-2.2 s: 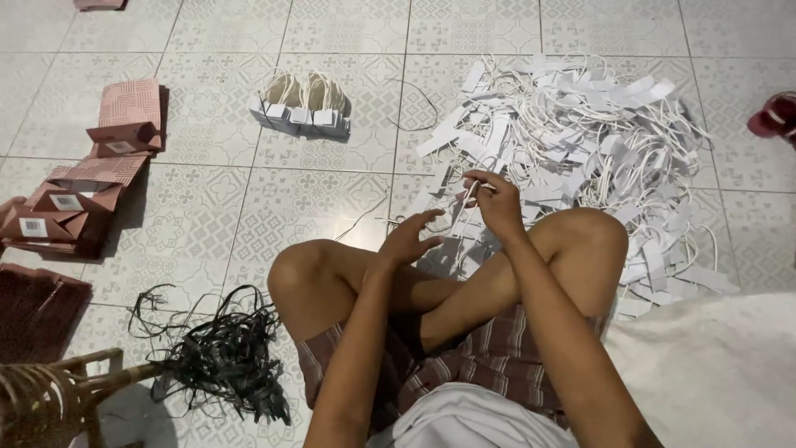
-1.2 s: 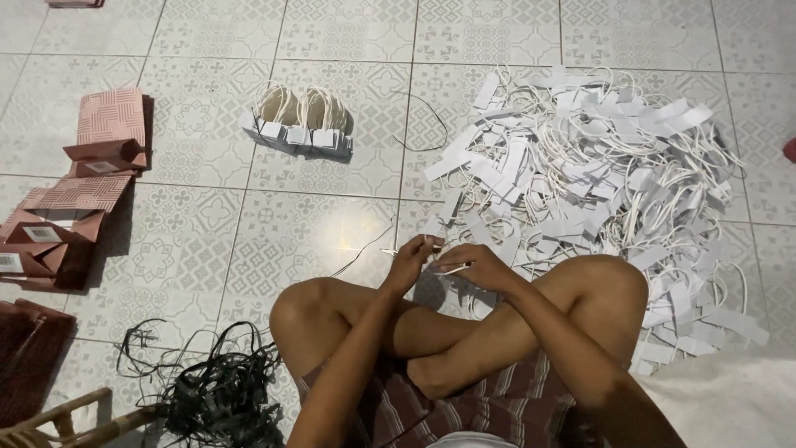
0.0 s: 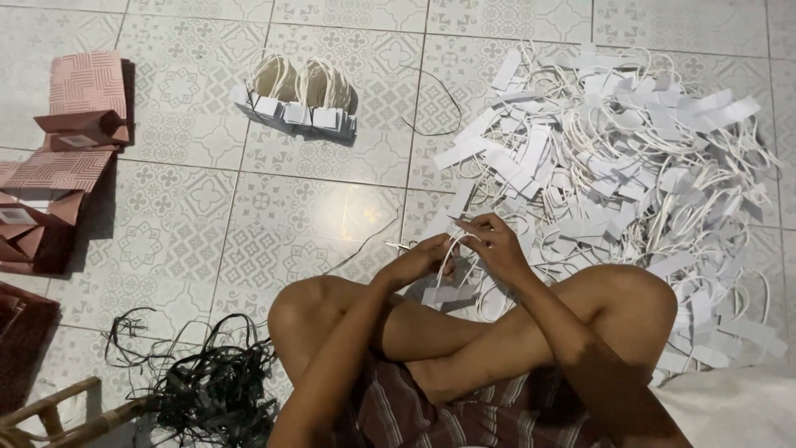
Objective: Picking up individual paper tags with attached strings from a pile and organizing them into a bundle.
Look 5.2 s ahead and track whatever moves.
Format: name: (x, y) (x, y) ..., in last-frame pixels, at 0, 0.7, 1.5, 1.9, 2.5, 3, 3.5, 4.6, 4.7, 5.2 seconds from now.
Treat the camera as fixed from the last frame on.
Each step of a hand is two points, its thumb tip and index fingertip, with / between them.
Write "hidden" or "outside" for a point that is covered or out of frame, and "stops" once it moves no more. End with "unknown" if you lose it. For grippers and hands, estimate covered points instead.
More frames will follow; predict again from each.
bundle of white paper tags with strings: (450, 279) (441, 268) (448, 274) (469, 242) (420, 267) (431, 261) (412, 259) (375, 230) (377, 228) (382, 230)
left hand: (450, 239)/(456, 252) (430, 222)/(437, 235) (442, 246)/(424, 258) (439, 226)/(428, 211) (426, 222)/(432, 228) (429, 227)/(435, 215) (396, 208)/(414, 213) (346, 196)/(361, 191) (350, 196)/(375, 191) (356, 198)/(381, 195)
right hand: (460, 240)/(459, 225) (466, 234)/(470, 248) (456, 243)/(472, 258) (521, 197)/(512, 223) (454, 236)/(458, 209) (471, 228)/(462, 236) (457, 236)/(456, 234) (477, 236)/(473, 227) (466, 249)/(465, 233) (448, 282)/(449, 277)

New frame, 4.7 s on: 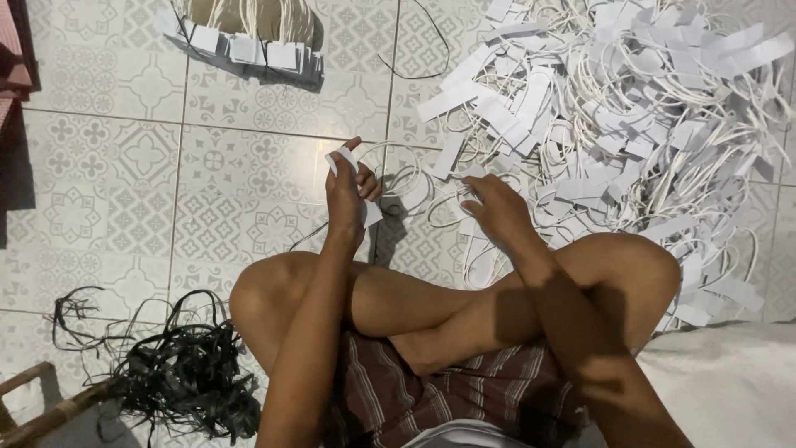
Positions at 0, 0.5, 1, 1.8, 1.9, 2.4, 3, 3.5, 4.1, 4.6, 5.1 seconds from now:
bundle of white paper tags with strings: (364, 189) (369, 190) (372, 191) (375, 191) (375, 192) (369, 190) (390, 198) (415, 214) (416, 218) (408, 219) (416, 223)
white paper tag with string loop: (470, 218) (456, 216) (455, 215) (450, 211) (449, 211) (429, 214) (471, 209) (440, 201) (430, 220) hidden hidden
left hand: (328, 151)/(359, 141) (336, 152)/(366, 145) (341, 153)/(371, 147) (350, 155)/(375, 154) (351, 156)/(378, 155) (337, 154)/(365, 150) (379, 160)/(399, 161) (432, 198)/(434, 174) (399, 176)/(422, 168) (405, 184)/(395, 174) (436, 203)/(433, 187)
right hand: (467, 206)/(465, 185) (445, 241)/(445, 235) (433, 249)/(439, 246) (422, 250)/(437, 240) (418, 258)/(433, 239) (442, 243)/(436, 224) (495, 191)/(501, 185) (502, 168)/(506, 187) (479, 179)/(461, 171) (456, 190)/(448, 179) (446, 198)/(435, 193)

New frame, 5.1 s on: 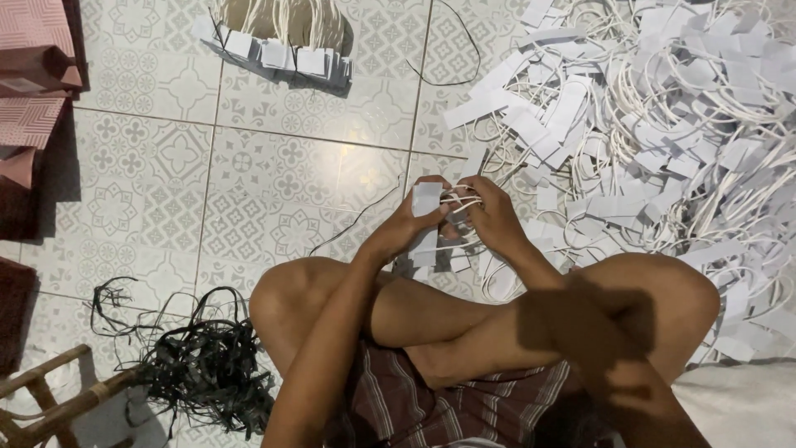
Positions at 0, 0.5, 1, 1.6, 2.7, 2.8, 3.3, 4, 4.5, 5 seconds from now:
bundle of white paper tags with strings: (432, 221) (417, 217) (404, 205) (390, 200) (393, 195) (393, 196) (397, 188) (409, 172) (449, 178) (366, 155)
white paper tag with string loop: hidden (455, 250) (455, 250) (469, 216) stops
loose white string: hidden hidden hidden hidden hidden hidden (476, 168) (601, 111) (486, 156) (384, 167)
left hand: (452, 203)/(451, 186) (399, 170)/(413, 182) (380, 162)/(398, 175) (363, 155)/(385, 167) (378, 157)/(379, 161) (379, 157)/(383, 162) (375, 141)/(395, 153) (384, 134)/(403, 150) (470, 183)/(459, 182) (357, 135)/(344, 136)
right hand: (465, 197)/(454, 190) (483, 186)/(472, 168) (470, 193)/(468, 180) (477, 189)/(479, 188) (523, 183)/(519, 171) (516, 192)/(510, 177) (495, 172)/(492, 170) (640, 85)/(633, 95) (519, 130)/(509, 139) (512, 170)/(514, 150)

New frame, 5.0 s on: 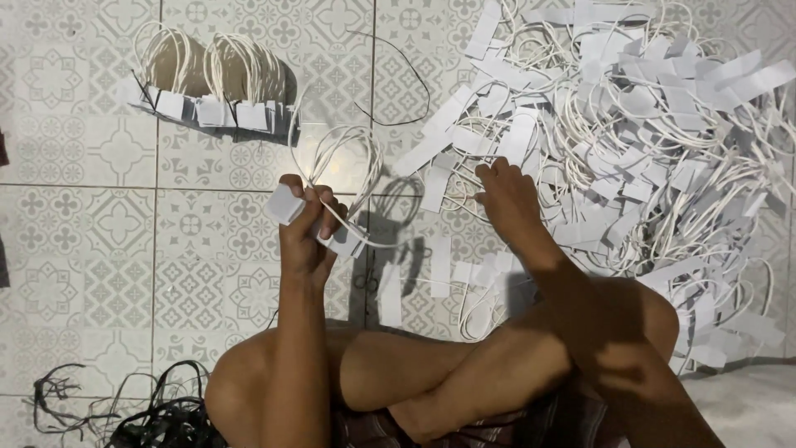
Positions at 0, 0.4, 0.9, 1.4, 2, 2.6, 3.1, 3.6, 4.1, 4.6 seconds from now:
bundle of white paper tags with strings: (321, 212) (373, 253) (320, 223) (356, 230) (353, 222) (353, 219) (380, 210) (362, 208) (414, 236) (408, 238)
loose white string: (342, 221) (397, 265) (366, 274) hidden hidden hidden hidden hidden hidden hidden
white paper tag with string loop: (435, 189) (444, 162) (412, 192) (408, 152) (420, 190) (466, 135) (462, 207) (481, 216) (426, 243) hidden
left hand: (309, 192)/(295, 194) (395, 239)/(386, 238) (332, 226)/(331, 219) (337, 194)/(343, 190) (329, 190)/(338, 192) (334, 189)/(342, 189) (399, 211)/(393, 190) (364, 185)/(372, 177) (405, 247)/(402, 177) (399, 219)/(416, 196)
right hand: (480, 195)/(480, 175) (490, 178)/(490, 176) (466, 173)/(468, 169) (444, 228)/(442, 211) (452, 227)/(441, 218) (522, 140)/(526, 138) (523, 147)/(513, 142) (540, 135)/(529, 137) (479, 176)/(472, 180) (436, 225)/(427, 203)

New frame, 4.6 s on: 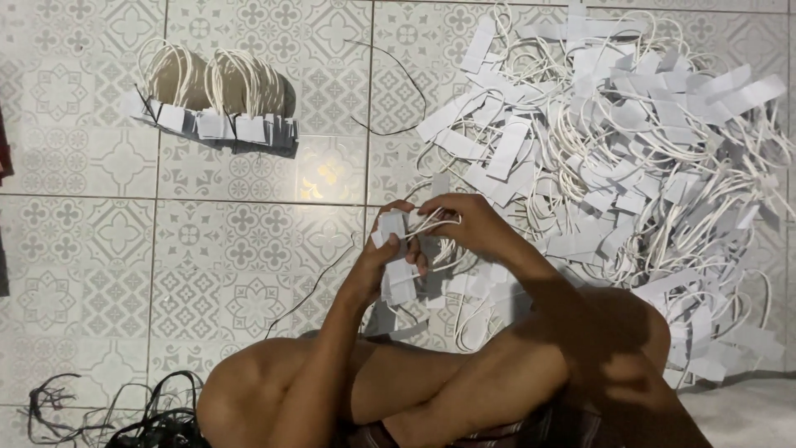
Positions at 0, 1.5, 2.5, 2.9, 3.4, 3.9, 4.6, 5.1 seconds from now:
bundle of white paper tags with strings: (402, 249) (394, 239) (388, 226) (359, 224) (355, 225) (378, 230) (358, 224) (392, 229)
white paper tag with string loop: hidden (468, 230) (411, 235) hidden hidden hidden hidden hidden
white paper tag with string loop: hidden (441, 171) (441, 171) (441, 171) (421, 185) (386, 242) hidden hidden
white paper tag with string loop: hidden hidden hidden hidden hidden hidden (451, 214) (411, 240)
left hand: (393, 230)/(410, 208) (416, 256)/(410, 228) (400, 221)/(375, 189) (349, 196)/(339, 182) (330, 195)/(339, 180) (377, 205)/(364, 186) (339, 199)/(337, 183) (411, 228)/(381, 192)
right hand: (430, 236)/(422, 214) (464, 209)/(463, 204) (430, 216)/(433, 216) (447, 222)/(443, 203) (486, 158)/(479, 169) (451, 180)/(443, 188) (462, 187)/(465, 181) (430, 221)/(431, 217)

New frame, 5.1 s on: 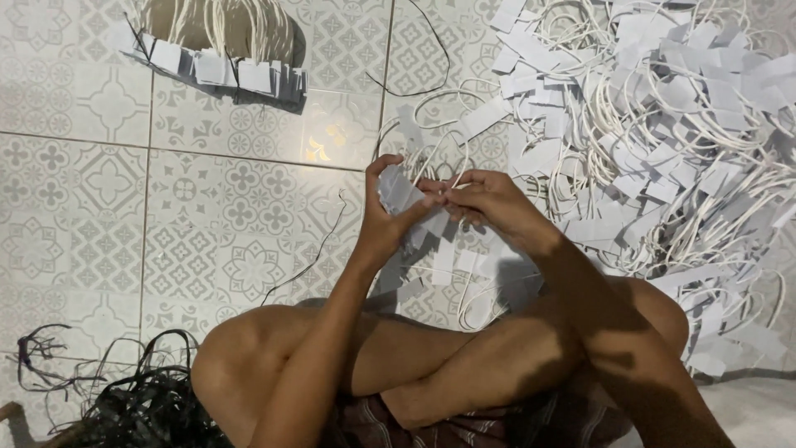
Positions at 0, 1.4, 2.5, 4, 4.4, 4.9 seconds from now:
bundle of white paper tags with strings: (407, 199) (376, 192) (374, 191) (406, 214) (382, 199) (372, 198)
white paper tag with string loop: (484, 116) (484, 116) (461, 153) (413, 208) hidden hidden
white paper tag with string loop: hidden hidden hidden hidden (494, 222) (474, 216)
left hand: (428, 199)/(397, 157) (383, 170)/(361, 141) (387, 174)/(356, 144) (421, 233)/(406, 165) (394, 200)/(368, 150) (382, 184)/(356, 146)
right hand: (447, 192)/(447, 188) (495, 165)/(488, 143) (477, 126)/(476, 120) (444, 207)/(441, 159) (458, 185)/(457, 187) (472, 221)/(470, 211)

